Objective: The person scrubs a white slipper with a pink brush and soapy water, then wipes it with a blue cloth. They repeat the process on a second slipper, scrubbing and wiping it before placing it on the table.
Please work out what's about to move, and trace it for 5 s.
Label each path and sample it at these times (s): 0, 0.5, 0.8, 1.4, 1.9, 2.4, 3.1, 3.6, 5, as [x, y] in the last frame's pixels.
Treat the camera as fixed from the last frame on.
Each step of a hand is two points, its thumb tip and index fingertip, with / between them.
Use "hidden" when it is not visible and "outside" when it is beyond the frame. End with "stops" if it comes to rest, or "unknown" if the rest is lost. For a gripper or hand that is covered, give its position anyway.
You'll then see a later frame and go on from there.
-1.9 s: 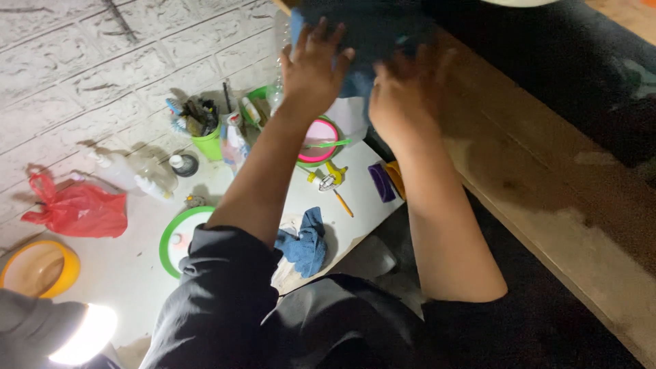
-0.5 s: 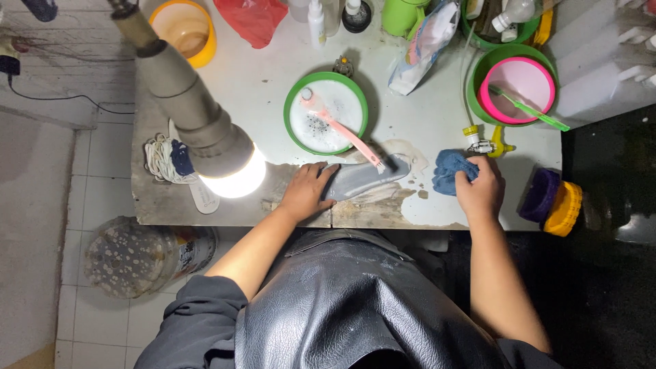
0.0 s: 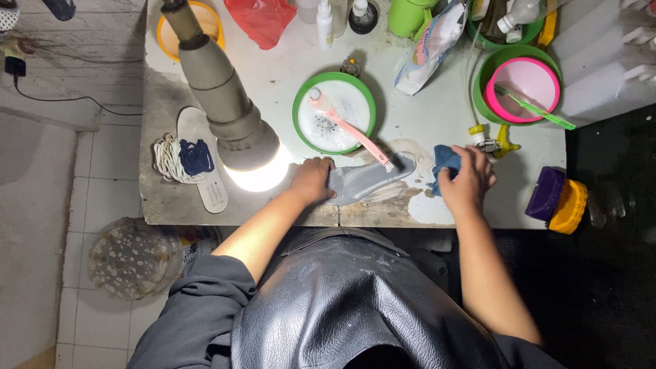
small blue cloth: [446, 167] [453, 177] [453, 177] [453, 177] [453, 177] [453, 177] [453, 177] [469, 171] [389, 150]
white insole: [369, 178] [334, 190] [305, 193] [244, 150] [233, 146] [208, 143] [199, 119] stops
white insole: [202, 160] [202, 160] [202, 160] [202, 160] [203, 161] [197, 154] [192, 150] stops
left hand: [332, 196]/[330, 167] [300, 185]/[303, 183] [270, 178]/[271, 183] [180, 179]/[137, 157] [178, 182]/[150, 141] [178, 166]/[170, 149] [248, 178]/[247, 158] [375, 218]/[381, 208] [363, 187]/[372, 170]
right hand: [445, 172]/[453, 150] [382, 199]/[374, 203] [322, 194]/[322, 171] [254, 159]/[260, 150] [229, 159]/[236, 150] [197, 157]/[198, 152] [260, 185]/[256, 175] [460, 182]/[482, 167] [385, 168]/[382, 147]

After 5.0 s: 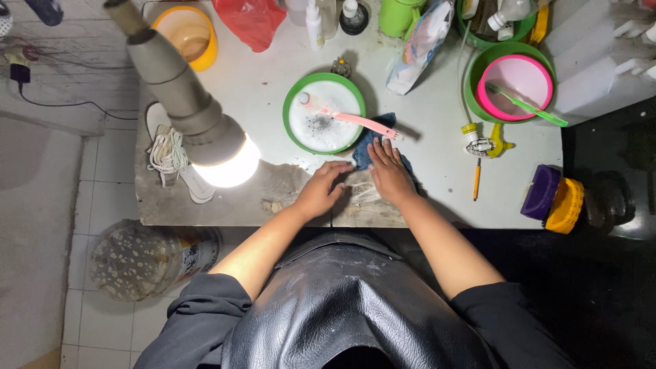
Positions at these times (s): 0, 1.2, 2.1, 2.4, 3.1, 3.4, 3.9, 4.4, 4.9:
small blue cloth: [375, 149] [408, 178] [342, 184] [327, 202] [378, 190] [314, 211] [352, 185] [358, 192] [432, 225]
left hand: [344, 185]/[353, 168] [330, 186]/[334, 191] [303, 188]/[309, 189] [300, 179]/[304, 179] [305, 188]/[310, 187] [304, 188]/[311, 183] [326, 188]/[333, 174] [349, 193]/[352, 185] [432, 190]/[444, 185]
right hand: [369, 167]/[367, 146] [476, 155]/[486, 149] [328, 184]/[344, 157] [306, 216]/[302, 190] [364, 207]/[369, 181] [308, 221]/[300, 208] [366, 191]/[367, 175] [369, 205]/[358, 180] [434, 227]/[440, 204]

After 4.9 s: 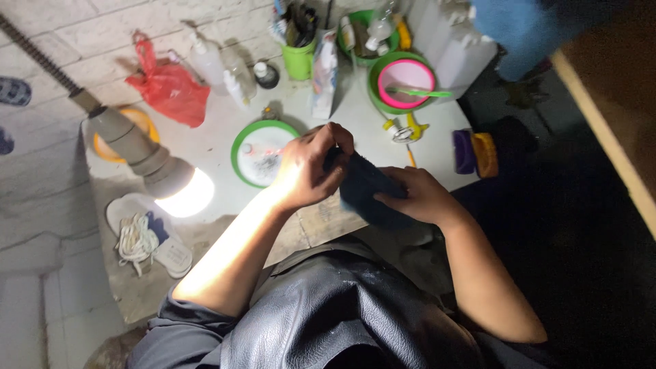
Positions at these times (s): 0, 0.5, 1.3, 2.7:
small blue cloth: [371, 195] [415, 198] [573, 126] hidden
left hand: [347, 160]/[352, 152] [404, 126]/[409, 151] [512, 4]/outside [236, 179]/[224, 176]
right hand: [375, 197]/[373, 179] [440, 193]/[455, 192] outside [306, 153]/[304, 134]

